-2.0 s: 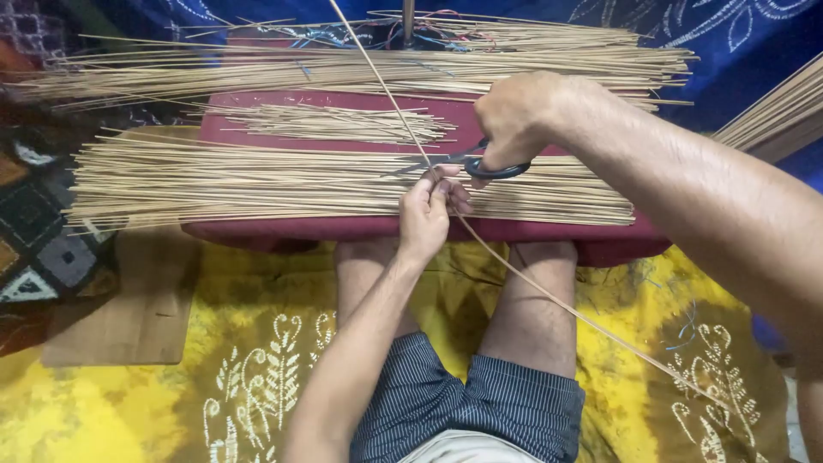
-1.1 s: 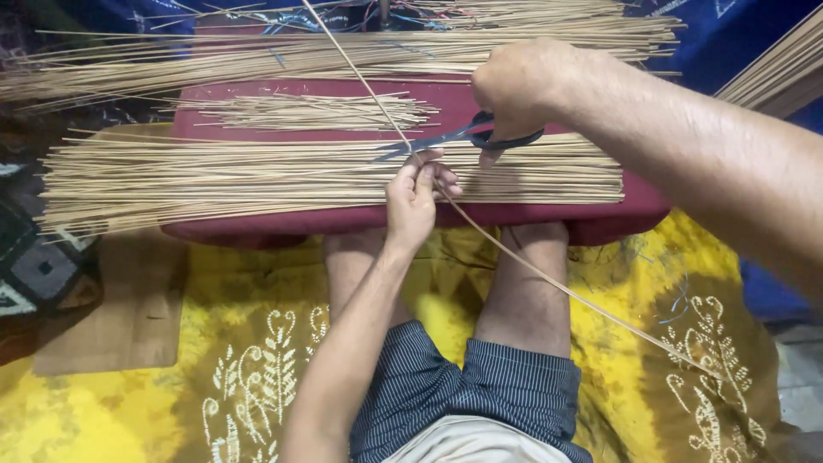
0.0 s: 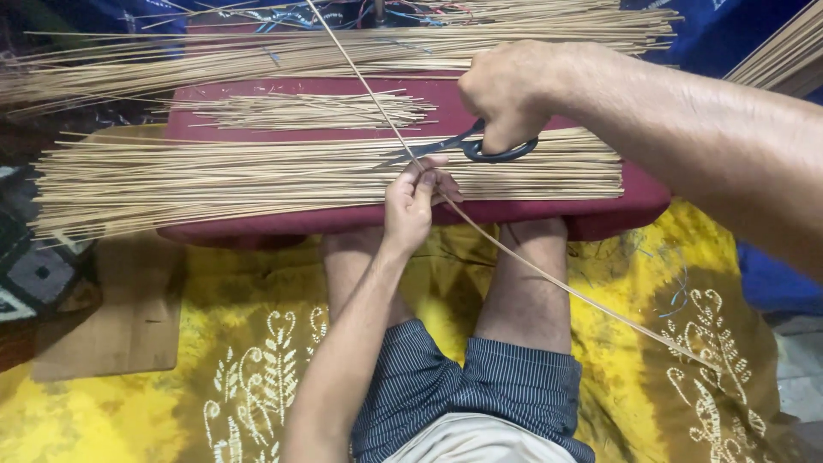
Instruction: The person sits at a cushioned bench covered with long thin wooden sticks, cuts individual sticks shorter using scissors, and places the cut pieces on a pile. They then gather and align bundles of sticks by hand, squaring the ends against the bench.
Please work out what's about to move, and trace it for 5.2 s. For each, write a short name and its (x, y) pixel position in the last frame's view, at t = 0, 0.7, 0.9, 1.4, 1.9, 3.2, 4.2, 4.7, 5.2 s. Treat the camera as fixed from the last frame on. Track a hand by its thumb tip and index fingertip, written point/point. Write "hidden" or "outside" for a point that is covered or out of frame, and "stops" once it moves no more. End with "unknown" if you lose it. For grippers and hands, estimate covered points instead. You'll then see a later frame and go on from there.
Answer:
black-handled scissors: (455, 143) (444, 147) (443, 147) (455, 144) (443, 150) (449, 154) (496, 101) (508, 108) (506, 98)
pair of thin wooden sticks: (491, 239) (493, 241) (491, 243) (492, 242) (494, 244) (501, 242) (548, 280) (537, 268) (526, 250)
left hand: (432, 174)/(443, 160) (438, 172)/(449, 158) (436, 174)/(449, 161) (437, 176)/(449, 163) (441, 173)/(452, 160) (446, 176)/(458, 164) (419, 176)/(429, 162) (414, 171)/(424, 158) (385, 150)/(398, 138)
right hand: (507, 137)/(518, 129) (456, 181)/(514, 140) (476, 144)/(505, 131) (501, 134)/(517, 126) (487, 147)/(515, 135) (492, 158)/(517, 146) (514, 129)/(533, 118) (557, 121)/(543, 105) (452, 180)/(451, 192)

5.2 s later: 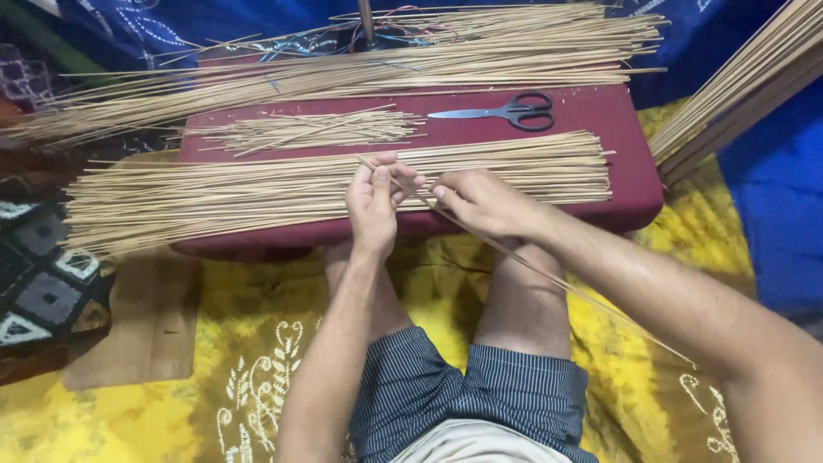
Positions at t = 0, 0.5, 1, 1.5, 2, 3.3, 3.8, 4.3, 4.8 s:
pair of thin wooden sticks: (521, 260) (525, 238) (570, 223) (509, 193) (428, 193) (363, 177) (367, 172) hidden hidden
left hand: (379, 168)/(392, 156) (279, 161)/(297, 151) (396, 220)/(408, 213) (346, 213)/(353, 204) (382, 203)/(389, 199) (448, 172)/(449, 172) (458, 167)/(459, 160) (441, 176)/(445, 159) (437, 192)/(440, 164)
right hand: (443, 194)/(445, 205) (462, 223)/(459, 232) (443, 223)/(432, 216) (512, 201)/(511, 200) (503, 199)/(503, 196) (613, 152)/(619, 138) (618, 157)/(623, 145) (618, 162)/(625, 142) (592, 185)/(626, 148)

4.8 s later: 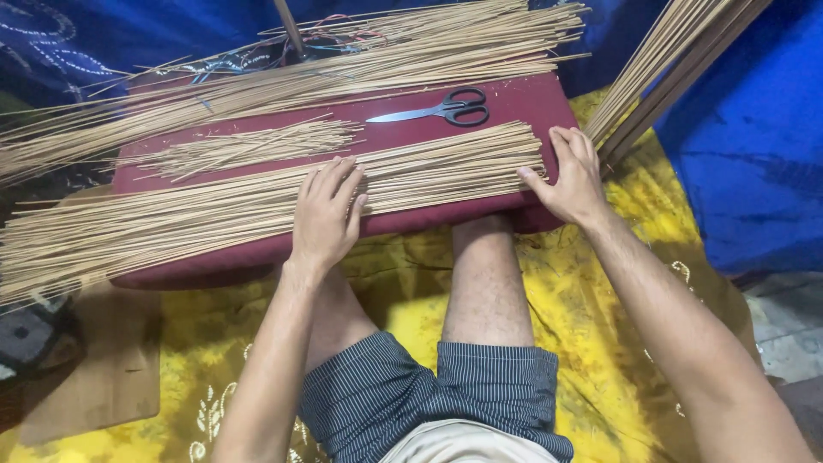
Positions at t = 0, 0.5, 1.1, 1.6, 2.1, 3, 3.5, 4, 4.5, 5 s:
long thin wooden stick: hidden hidden hidden hidden hidden hidden (271, 76) (209, 84) (396, 147) (373, 188)
left hand: (365, 195)/(364, 168) (357, 198)/(353, 172) (357, 198)/(351, 172) (261, 199)/(254, 180) (216, 196)/(211, 182) (216, 195)/(210, 180) (220, 197)/(215, 185) (217, 202)/(218, 192) (247, 215)/(244, 222) (348, 199)/(358, 192)
right hand: (522, 173)/(551, 134) (513, 200)/(547, 143) (509, 211)/(545, 143) (434, 152)/(436, 121) (262, 155)/(265, 136) (281, 98)/(281, 94) (281, 91)/(282, 87) (245, 77)/(233, 72) (354, 157)/(355, 162) (409, 191)/(415, 190)

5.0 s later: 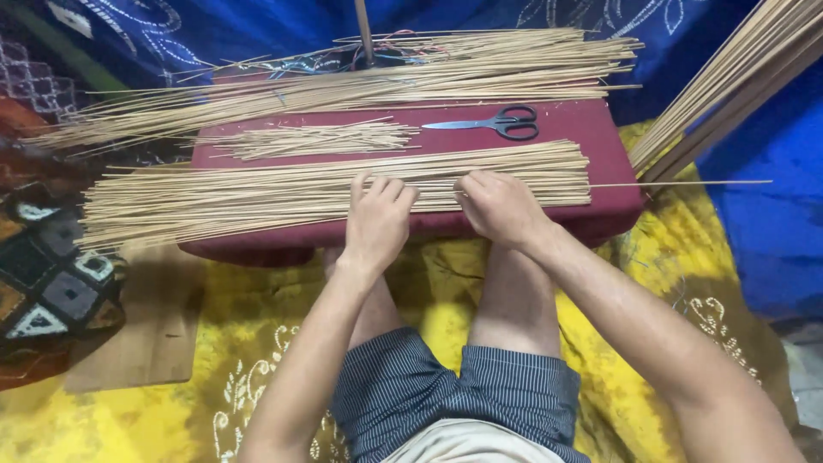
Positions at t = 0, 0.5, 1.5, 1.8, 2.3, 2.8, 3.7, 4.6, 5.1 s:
long thin wooden stick: (431, 190) (369, 198) (324, 202) (320, 205) (298, 207) (296, 201) (296, 221) (305, 242) (301, 250)
thin wooden stick: hidden hidden hidden hidden hidden hidden (341, 212) (346, 230) (342, 238)
left hand: (405, 199)/(415, 193) (394, 195)/(397, 189) (414, 190)/(413, 184) (413, 196)/(411, 189) (413, 197)/(411, 190) (411, 187)/(407, 188) (417, 193)/(423, 192) (413, 213)/(416, 223) (419, 217)/(420, 234)
right hand: (463, 196)/(470, 196) (514, 187)/(516, 186) (573, 178)/(574, 174) (567, 186)/(571, 183) (561, 184)/(570, 179) (572, 183)/(576, 175) (594, 158)/(610, 144) (582, 168)/(598, 146) (587, 171)/(598, 151)

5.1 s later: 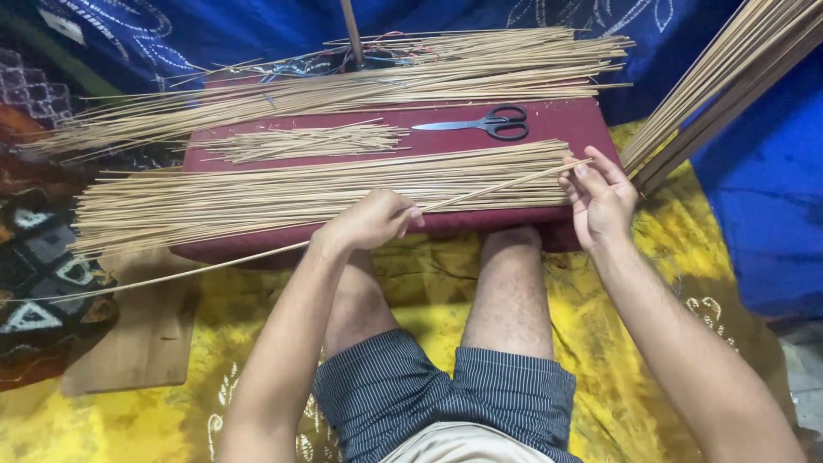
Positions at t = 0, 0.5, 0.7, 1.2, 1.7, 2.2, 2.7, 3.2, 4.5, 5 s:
long thin wooden stick: (296, 246) (311, 241) (307, 239) (331, 215) (387, 211) (435, 215) (493, 230) (524, 244) (502, 248) (471, 225)
thin wooden stick: (337, 234) (376, 231) (371, 228) (414, 204) (471, 207) (519, 224) (589, 249) (582, 264) (567, 289) (567, 281)
left hand: (412, 214)/(414, 231) (441, 224)/(443, 236) (440, 216)/(441, 224) (396, 202)/(394, 205) (416, 210)/(416, 209) (417, 216)/(417, 222) (398, 212)/(396, 218) (402, 211)/(402, 217) (385, 202)/(383, 201) (394, 179)/(396, 158)
right hand: (582, 167)/(593, 148) (494, 218)/(486, 196) (479, 221)/(481, 221) (515, 202)/(518, 204) (491, 217)/(490, 214) (462, 233)/(465, 226) (482, 235)/(485, 229) (474, 234)/(471, 230) (447, 229)/(440, 226) (448, 210)/(434, 211)

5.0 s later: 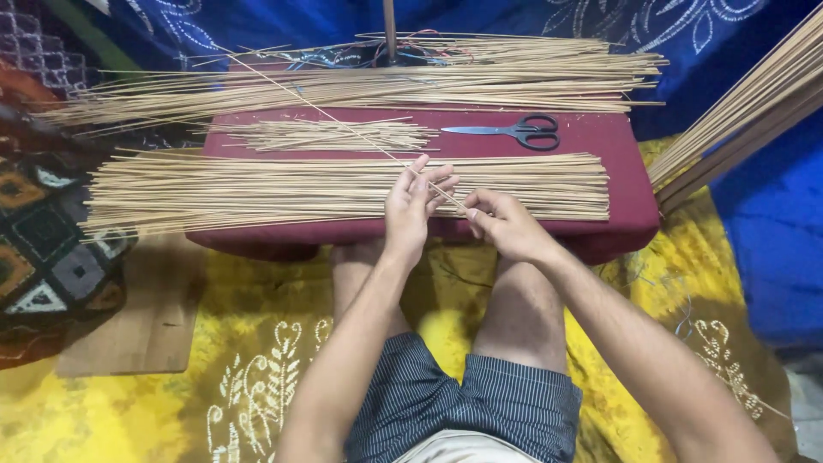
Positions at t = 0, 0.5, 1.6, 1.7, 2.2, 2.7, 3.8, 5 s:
black-handled scissors: (511, 131) (511, 131) (509, 129) (497, 131) (468, 170) (447, 167) (513, 132) (513, 135)
long thin wooden stick: (495, 231) (482, 222) (475, 231) (475, 231) (478, 234) (479, 236) (570, 317) (557, 240)
thin wooden stick: (592, 296) (556, 293) (570, 310) (571, 311) (572, 317) (571, 318) (571, 319) (557, 243)
left hand: (422, 178)/(424, 157) (437, 167)/(444, 153) (429, 184)/(439, 174) (429, 182)/(438, 172) (431, 184)/(444, 174) (432, 185)/(441, 175) (432, 185)/(442, 175) (337, 150)/(344, 138)
right hand: (473, 214)/(458, 215) (469, 203)/(460, 201) (538, 154)/(539, 134) (514, 167)/(531, 146) (494, 191)/(513, 176) (486, 176)/(498, 165) (543, 151)/(543, 136) (490, 215)/(489, 232)

